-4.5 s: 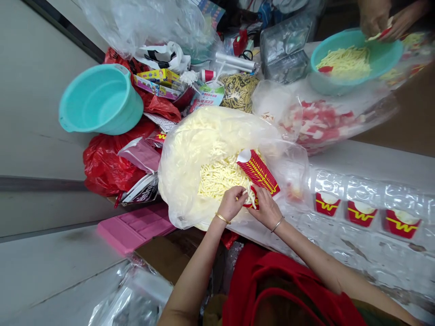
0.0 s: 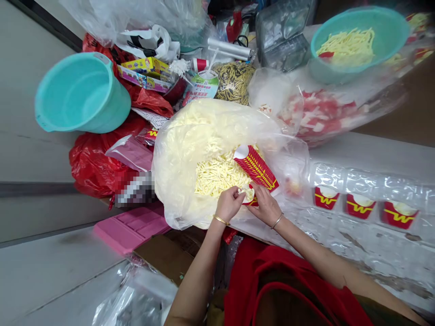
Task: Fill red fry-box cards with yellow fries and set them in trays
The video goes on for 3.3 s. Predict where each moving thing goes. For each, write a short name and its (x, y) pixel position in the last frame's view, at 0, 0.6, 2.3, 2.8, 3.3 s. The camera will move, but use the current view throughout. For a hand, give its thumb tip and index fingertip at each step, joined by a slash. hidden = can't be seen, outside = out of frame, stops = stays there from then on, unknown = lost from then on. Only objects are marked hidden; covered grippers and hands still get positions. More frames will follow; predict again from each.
red fry box with yellow W: (251, 196) (260, 198) outside outside outside
left hand: (246, 196)/(243, 200) (236, 187)/(236, 186) outside outside (399, 204)/(402, 189)
right hand: (249, 204)/(249, 184) (258, 207)/(262, 188) outside outside outside/(426, 239)

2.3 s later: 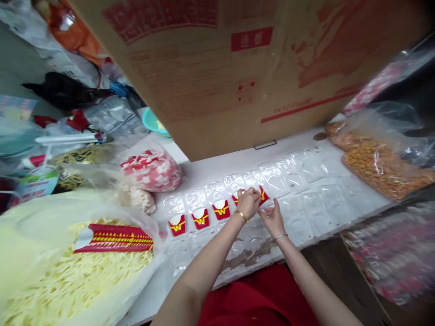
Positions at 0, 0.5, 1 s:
left hand: (260, 199)/(262, 202) (263, 194)/(263, 195) (182, 229)/(178, 219)
right hand: (260, 210)/(274, 198) (264, 199)/(268, 193) (245, 232)/(247, 222)

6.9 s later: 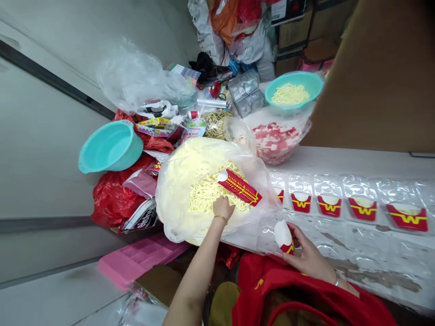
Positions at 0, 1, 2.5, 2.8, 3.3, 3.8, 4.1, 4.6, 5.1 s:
red fry box with yellow W: (285, 238) (248, 220) (246, 214) (244, 216) (245, 215) (235, 212) (238, 211) (244, 211) (243, 213)
handful of yellow fries: hidden hidden hidden hidden hidden (223, 205) (233, 206) hidden hidden
left hand: (235, 205)/(230, 201) (215, 198)/(211, 202) (209, 208)/(206, 204) (208, 200)/(204, 202) (210, 199)/(207, 203) (226, 207)/(223, 210) (235, 210)/(233, 210) (243, 211)/(246, 212) (243, 212)/(245, 217)
right hand: (280, 251)/(284, 224) (243, 233)/(248, 208) (245, 222)/(246, 204) (242, 224)/(243, 205) (243, 223)/(244, 204) (233, 220)/(234, 201) (238, 219)/(237, 200) (244, 217)/(240, 201) (243, 219)/(239, 203)

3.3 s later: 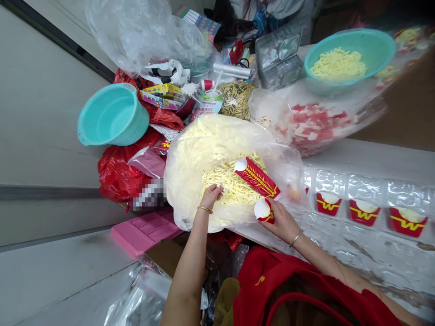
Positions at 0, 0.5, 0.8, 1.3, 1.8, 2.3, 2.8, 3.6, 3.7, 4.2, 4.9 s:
red fry box with yellow W: (264, 211) (254, 207) (258, 207) (265, 208) (263, 210) (257, 207) (253, 202) (254, 199) (254, 199) (259, 204) (299, 216)
handful of yellow fries: hidden (243, 199) (254, 202) hidden hidden hidden hidden hidden hidden hidden hidden
left hand: (224, 188)/(220, 191) (246, 203)/(242, 204) (256, 207)/(253, 206) (265, 209)/(267, 209) (264, 209)/(264, 214) (221, 179)/(219, 181) (227, 188)/(223, 192) (237, 192)/(235, 185) (244, 201)/(238, 185) (259, 205)/(261, 204) (300, 225)/(305, 216)
right hand: (262, 220)/(265, 199) (251, 216)/(254, 195) (256, 215)/(258, 195) (263, 214)/(261, 196) (261, 215)/(260, 198) (256, 213)/(259, 194) (251, 210)/(253, 191) (251, 207)/(256, 187) (251, 207)/(256, 187) (255, 209)/(255, 192) (296, 222)/(299, 202)

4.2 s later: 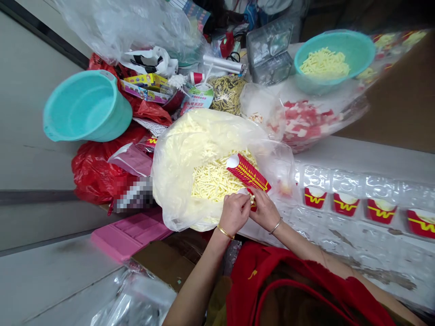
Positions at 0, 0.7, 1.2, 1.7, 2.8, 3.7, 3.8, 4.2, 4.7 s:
red fry box with yellow W: (251, 201) (290, 211) outside outside outside hidden hidden hidden hidden
red fry box with yellow W: hidden hidden hidden hidden hidden (231, 162) (234, 164) (221, 156) (251, 200)
left hand: (251, 203)/(254, 201) (291, 220)/(295, 211) outside outside (358, 191)/(355, 183) (225, 162)/(225, 163) (228, 163)/(227, 164) (214, 158)/(214, 161) (220, 194)/(218, 186)
right hand: (247, 206)/(247, 189) (287, 217)/(290, 198) outside outside (408, 232)/(397, 223) (249, 185)/(249, 178) (244, 181)/(248, 165) (232, 171)/(240, 152) (245, 207)/(253, 186)

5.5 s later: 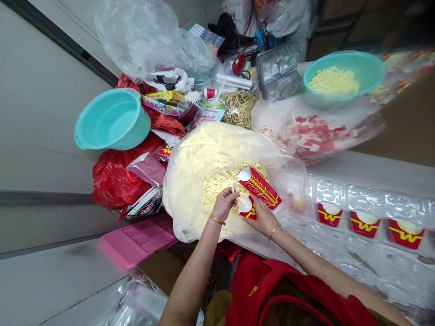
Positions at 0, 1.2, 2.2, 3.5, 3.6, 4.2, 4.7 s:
red fry box with yellow W: (247, 207) (254, 205) (248, 205) (256, 211) (257, 211) (254, 207) (250, 208)
left hand: (239, 195)/(236, 196) (230, 187)/(224, 187) (242, 204)/(238, 207) (252, 210)/(254, 214) (254, 210)/(257, 213) (219, 193)/(219, 193) (249, 208)/(244, 205)

